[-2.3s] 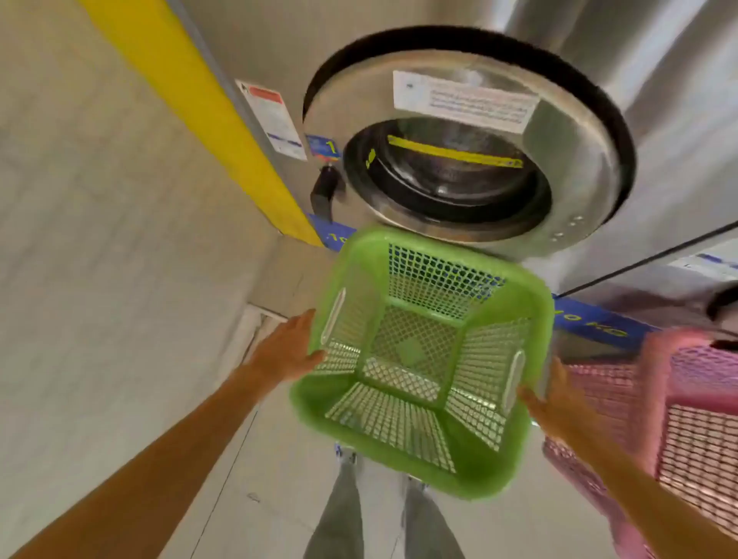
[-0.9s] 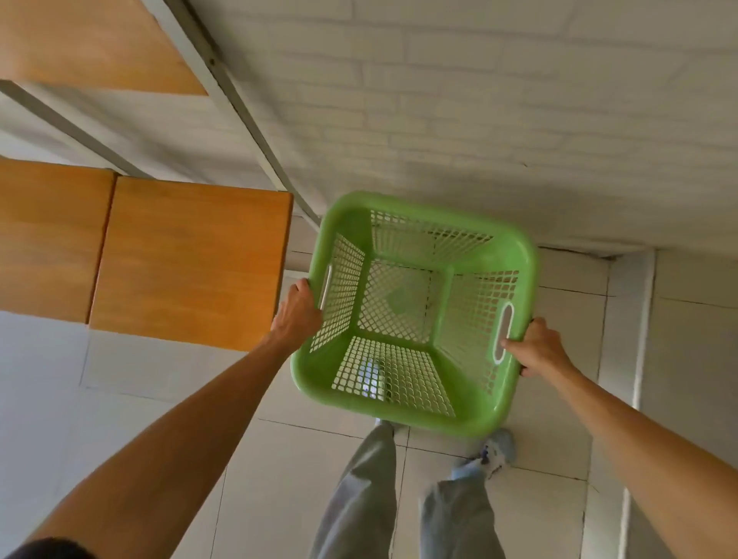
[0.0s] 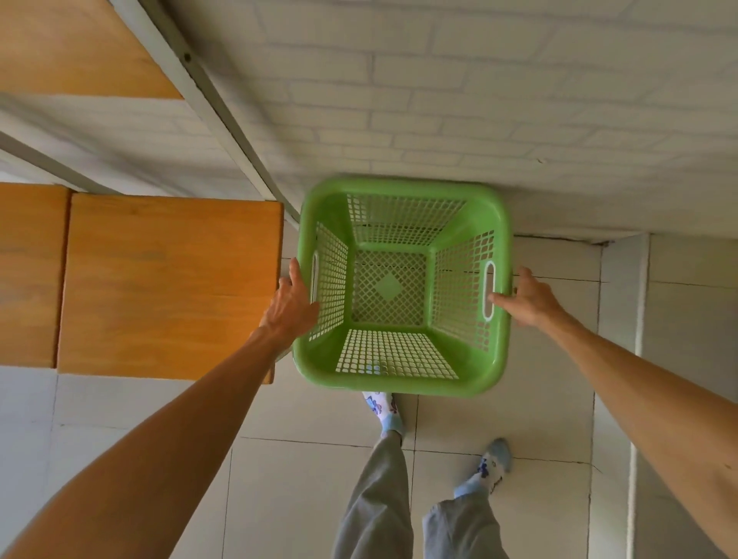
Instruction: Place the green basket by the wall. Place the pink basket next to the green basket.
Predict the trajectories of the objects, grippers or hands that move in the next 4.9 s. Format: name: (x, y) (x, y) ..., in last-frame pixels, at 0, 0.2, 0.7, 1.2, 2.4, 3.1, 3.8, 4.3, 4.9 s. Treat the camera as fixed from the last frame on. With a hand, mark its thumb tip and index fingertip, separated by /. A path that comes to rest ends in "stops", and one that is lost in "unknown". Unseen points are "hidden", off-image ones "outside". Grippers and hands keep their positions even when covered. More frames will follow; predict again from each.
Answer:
pink laundry basket: outside outside outside outside outside outside outside (687, 407) (657, 318)
left hand: (320, 305)/(298, 259) (333, 303)/(308, 250) outside/(688, 283) unknown
right hand: (488, 298)/(511, 279) (525, 276)/(556, 266) outside unknown

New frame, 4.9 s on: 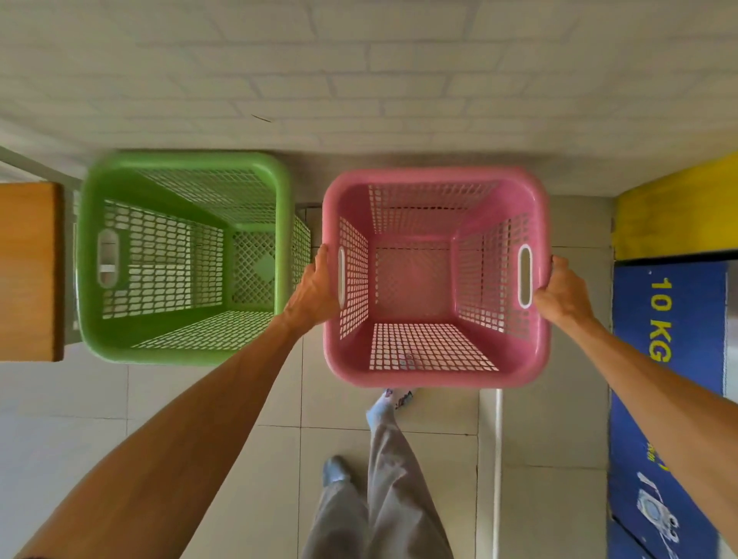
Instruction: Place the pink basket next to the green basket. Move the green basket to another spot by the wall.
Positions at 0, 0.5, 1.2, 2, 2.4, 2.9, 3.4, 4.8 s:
green laundry basket: (190, 257) (190, 257) (202, 258) (153, 318) outside outside outside outside
left hand: (337, 298)/(325, 243) (264, 283)/(245, 237) (82, 289)/(63, 250) outside outside outside outside outside
right hand: (533, 292)/(544, 270) (451, 276)/(472, 252) (260, 281)/(279, 244) (226, 323)/(240, 276) outside outside outside outside

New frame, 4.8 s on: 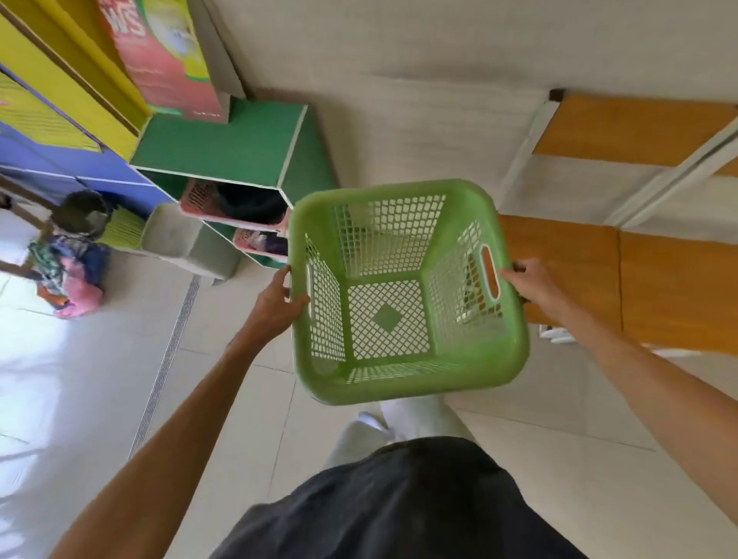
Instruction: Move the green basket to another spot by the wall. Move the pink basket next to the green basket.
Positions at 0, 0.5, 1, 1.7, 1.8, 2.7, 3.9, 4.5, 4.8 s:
green laundry basket: (404, 293) (400, 258) (400, 249) (400, 242) (399, 241) (413, 242) stops
left hand: (305, 296)/(293, 266) (332, 258)/(332, 237) (348, 247)/(344, 223) (353, 240)/(346, 219) (355, 240)/(348, 219) (360, 173)/(353, 127) outside outside outside
right hand: (497, 272)/(499, 279) (468, 271)/(469, 271) (460, 262)/(460, 264) (458, 259)/(458, 259) (454, 256)/(457, 251) (529, 181)/(548, 192) outside outside outside

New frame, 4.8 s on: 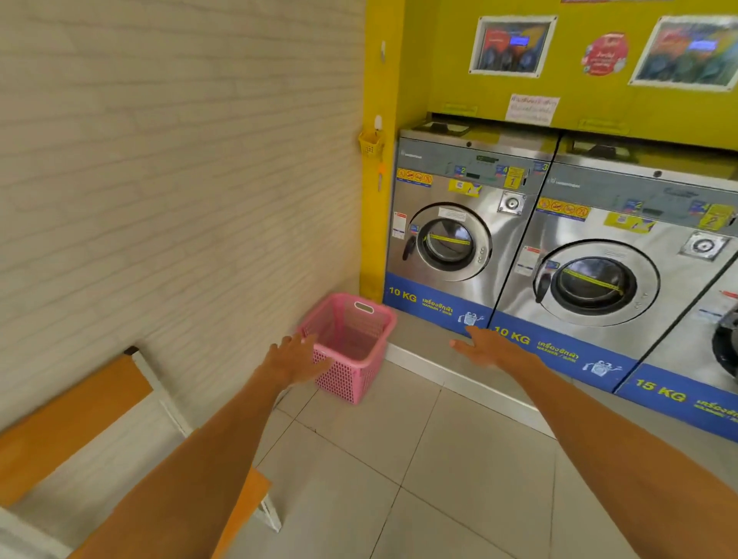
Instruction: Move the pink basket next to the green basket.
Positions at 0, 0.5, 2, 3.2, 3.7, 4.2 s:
pink laundry basket: (346, 346) (346, 346) (346, 346) (373, 428) outside outside
left hand: (332, 360)/(315, 334) (360, 296)/(339, 285) (342, 331)/(322, 339) (457, 434)/(454, 449) outside outside
right hand: (450, 341)/(467, 331) (440, 273)/(450, 266) (369, 296)/(368, 290) (349, 331)/(334, 334) (317, 473)/(304, 453) outside

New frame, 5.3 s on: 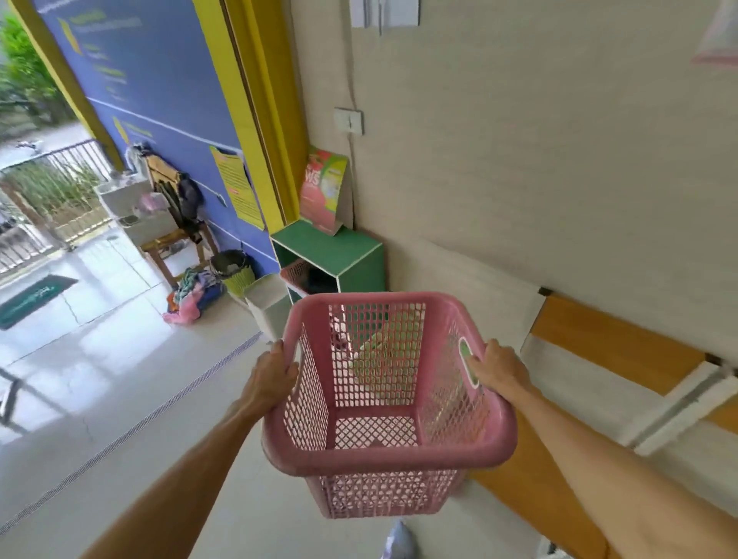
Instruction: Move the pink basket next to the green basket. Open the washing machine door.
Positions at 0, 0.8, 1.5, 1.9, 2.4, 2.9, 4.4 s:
pink laundry basket: (386, 398) (416, 294) (410, 327) (412, 344) (411, 347) (404, 324) hidden
left hand: (292, 362)/(286, 355) (366, 268)/(370, 256) (368, 306)/(375, 294) (373, 326)/(377, 316) (373, 339)/(377, 328) (398, 301)/(402, 296) unknown
right hand: (471, 352)/(489, 356) (485, 315)/(498, 322) (458, 356)/(464, 363) (453, 378)/(458, 384) (443, 383)/(450, 385) (457, 357)/(476, 369) unknown

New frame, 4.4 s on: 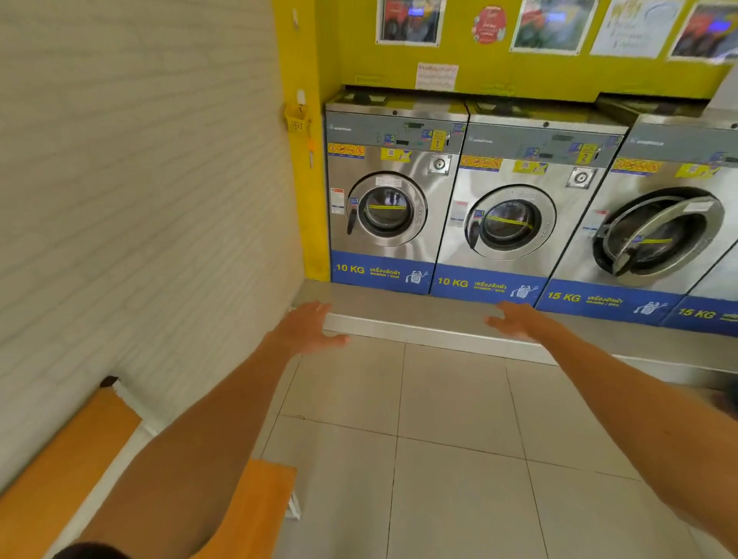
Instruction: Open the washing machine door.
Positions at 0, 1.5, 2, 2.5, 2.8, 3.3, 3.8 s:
round steel washing machine door: (511, 221) (511, 221) (511, 219) (512, 225) (515, 227) (527, 238) (543, 245)
left hand: (349, 340)/(329, 306) (457, 194)/(463, 186) (460, 194)/(473, 190) (456, 196)/(472, 191) (453, 197)/(470, 190) (463, 202)/(475, 189) (478, 197)/(481, 185)
right hand: (486, 319)/(501, 305) (492, 213)/(502, 218) (480, 215)/(487, 221) (478, 220)/(481, 225) (482, 228)/(484, 232) (506, 250)/(516, 252) (535, 257)/(548, 259)

